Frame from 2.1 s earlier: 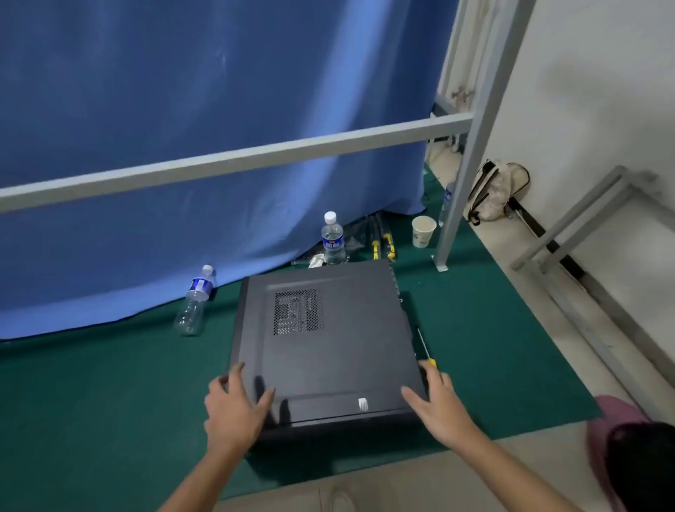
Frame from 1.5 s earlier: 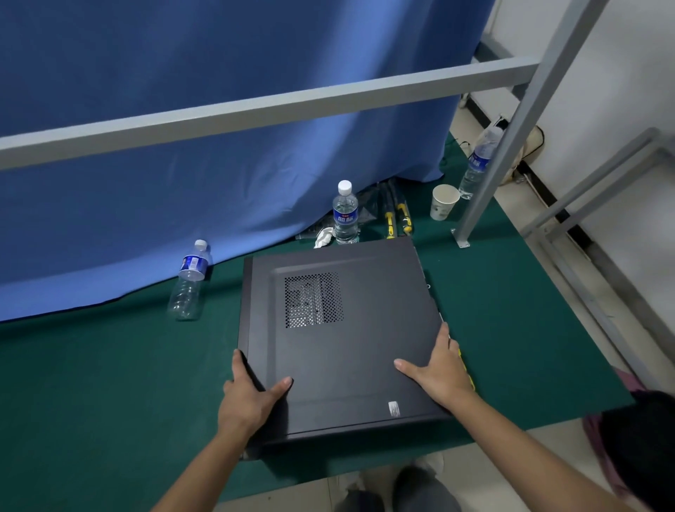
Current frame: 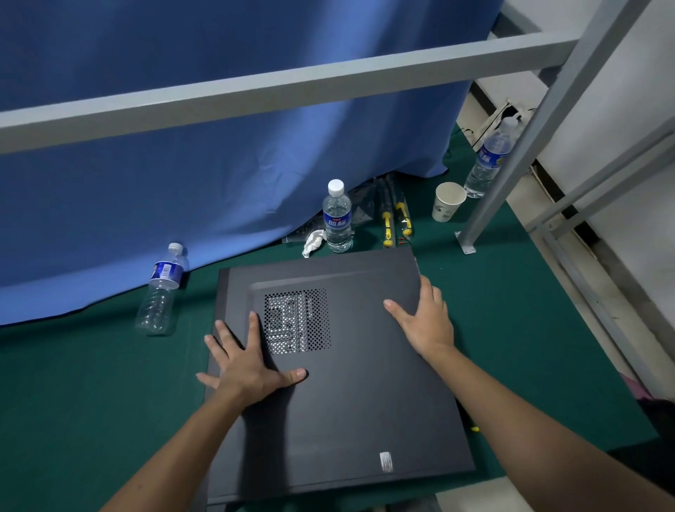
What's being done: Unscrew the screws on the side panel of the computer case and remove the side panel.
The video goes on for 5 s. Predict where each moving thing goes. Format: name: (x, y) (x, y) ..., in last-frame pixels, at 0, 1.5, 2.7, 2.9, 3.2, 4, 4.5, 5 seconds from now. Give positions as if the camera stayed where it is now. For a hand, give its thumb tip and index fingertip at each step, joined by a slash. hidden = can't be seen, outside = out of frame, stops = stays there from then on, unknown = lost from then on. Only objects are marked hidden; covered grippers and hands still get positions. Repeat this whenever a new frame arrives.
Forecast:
yellow and green screwdriver: (474, 426) (474, 426) (475, 379) (512, 381) (537, 393) (542, 397) (534, 384) (534, 385)
left hand: (308, 371)/(251, 313) (387, 361)/(349, 330) (389, 361)/(348, 330) stops
right hand: (386, 299)/(421, 277) (424, 350)/(436, 320) (474, 399)/(473, 391) (527, 398)/(513, 384) (550, 395)/(532, 386) (555, 388)/(537, 391) (533, 364)/(533, 382) (538, 353)/(533, 374)

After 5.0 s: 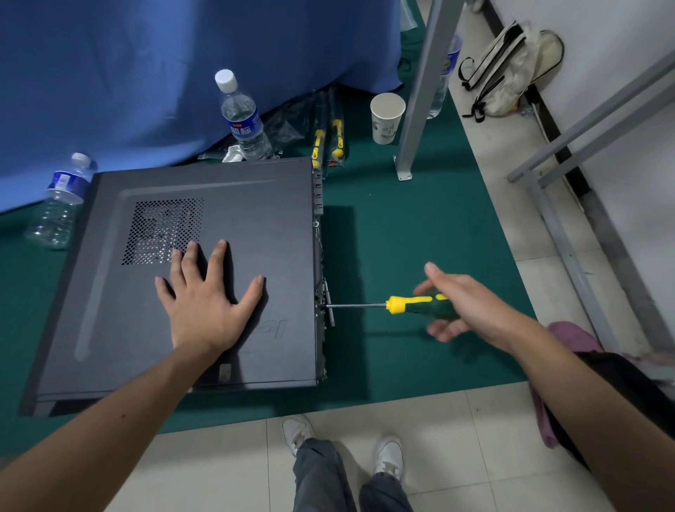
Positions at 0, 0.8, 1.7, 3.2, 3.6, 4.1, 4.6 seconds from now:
yellow and green screwdriver: (398, 305) (399, 304) (399, 303) (399, 298) (399, 299) (399, 297) (418, 296)
small silver screw: (323, 306) (322, 306) (323, 305) (325, 306) (324, 306) (326, 305) (348, 299)
left hand: (255, 275)/(218, 242) (255, 276)/(218, 244) (255, 274)/(219, 242) (321, 323)/(307, 288) (320, 316)/(311, 296) (319, 303)/(322, 291) (321, 297)/(325, 293)
right hand: (419, 276)/(415, 299) (425, 284)/(425, 300) (431, 279)/(433, 297) (431, 272)/(430, 284) (429, 281)/(431, 284) (433, 292)/(436, 279) (450, 290)/(452, 287)

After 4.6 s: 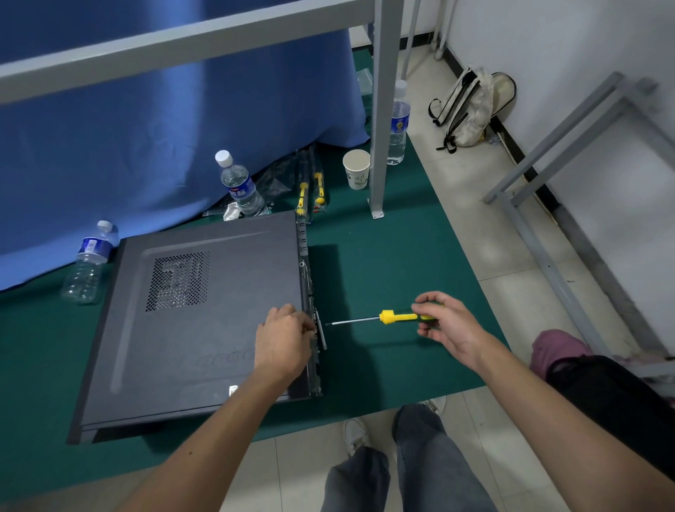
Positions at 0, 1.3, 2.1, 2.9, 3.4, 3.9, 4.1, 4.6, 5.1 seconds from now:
yellow and green screwdriver: (388, 317) (360, 314) (358, 263) (347, 230) (348, 227) (350, 220) (349, 208) (350, 212) (348, 207)
small silver screw: (330, 324) hidden (351, 326) stops
left hand: (309, 324)/(312, 321) (280, 304)/(265, 280) (270, 256)/(254, 239) (270, 257)/(248, 239) stops
right hand: (412, 309)/(414, 306) (356, 325)/(359, 334) (368, 275)/(366, 265) (357, 225)/(354, 227) (358, 221)/(356, 224) (361, 217)/(358, 216) (363, 193)/(365, 198) (369, 205)/(370, 199) (365, 186)/(369, 188)

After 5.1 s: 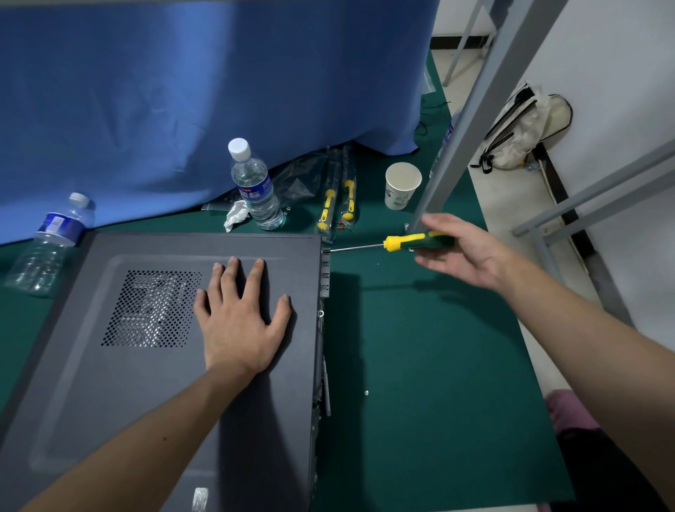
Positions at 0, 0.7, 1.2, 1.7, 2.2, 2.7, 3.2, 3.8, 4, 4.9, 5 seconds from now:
yellow and green screwdriver: (393, 244) (393, 250) (393, 250) (392, 254) (393, 250) (396, 250) (395, 258) (396, 248) (395, 243) (410, 245) (411, 248)
left hand: (282, 295)/(255, 261) (281, 296)/(256, 263) (281, 296)/(256, 263) (281, 295)/(256, 262) (282, 296)/(256, 262) (281, 296)/(255, 262) (282, 297)/(256, 264) (292, 283)/(277, 255) (320, 262)/(315, 236) (330, 249)/(329, 248) (325, 245)/(329, 243)
right hand: (422, 222)/(426, 225) (423, 242)/(429, 235) (423, 239)/(421, 233) (422, 235)/(419, 249) (424, 242)/(428, 235) (426, 241)/(430, 234) (423, 242)/(421, 248) (428, 229)/(426, 235) (429, 222)/(428, 224) (443, 234)/(446, 236) (440, 249)/(441, 253)

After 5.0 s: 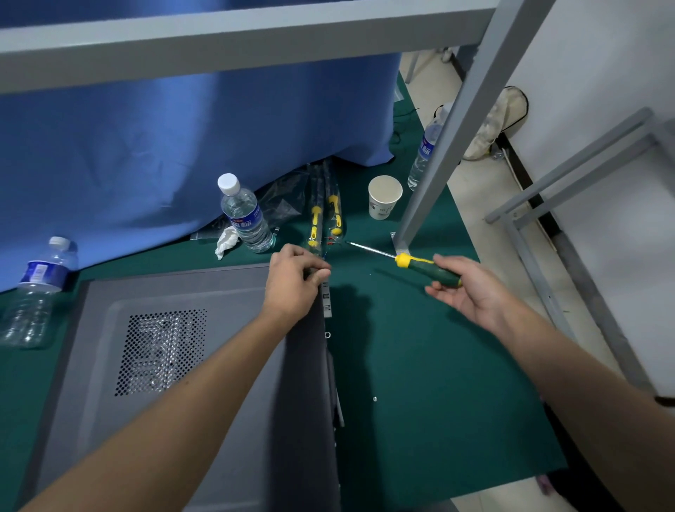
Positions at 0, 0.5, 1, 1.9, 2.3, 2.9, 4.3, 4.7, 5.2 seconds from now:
yellow and green screwdriver: (403, 261) (379, 296) (373, 324) (395, 378) (369, 400) (348, 424) (348, 424) (348, 424) hidden
small silver screw: (328, 270) (352, 334) (362, 366) (374, 406) (370, 403) (363, 399) (363, 399) hidden hidden
left hand: (324, 269)/(326, 266) (341, 329)/(344, 316) (326, 346)/(336, 331) (304, 362)/(302, 327) (304, 362)/(299, 330) (304, 361)/(296, 330) (303, 361)/(297, 329) (284, 375)/(282, 342) (128, 384)/(67, 378)
right hand: (430, 261)/(431, 263) (355, 333)/(359, 327) (363, 349)/(366, 356) (386, 400)/(387, 405) (361, 424)/(363, 423) (375, 404)/(379, 391) (364, 375)/(367, 371) (317, 365)/(323, 378) (300, 352)/(317, 373)

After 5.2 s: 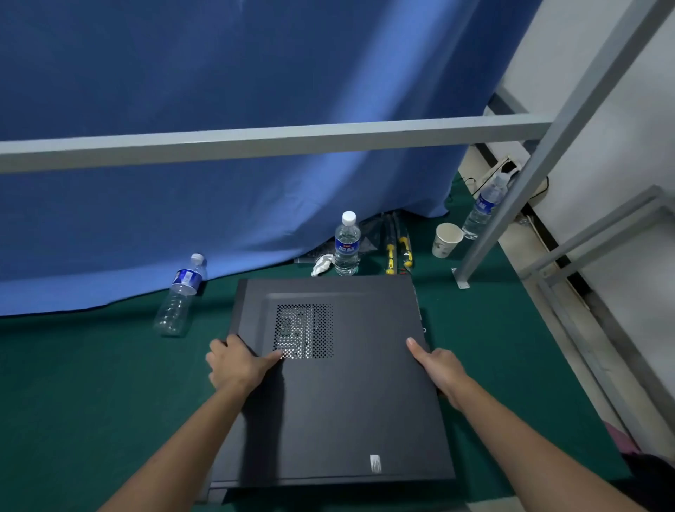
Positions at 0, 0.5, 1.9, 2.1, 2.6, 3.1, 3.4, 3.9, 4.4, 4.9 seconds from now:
right hand: (408, 337)/(414, 361) (408, 339)/(425, 362) (410, 341)/(415, 363) (410, 341)/(424, 365) (421, 320)/(421, 358) (422, 319)/(429, 357) (423, 320)/(432, 355) (415, 326)/(436, 359) (415, 328)/(440, 355) (409, 322)/(430, 352)

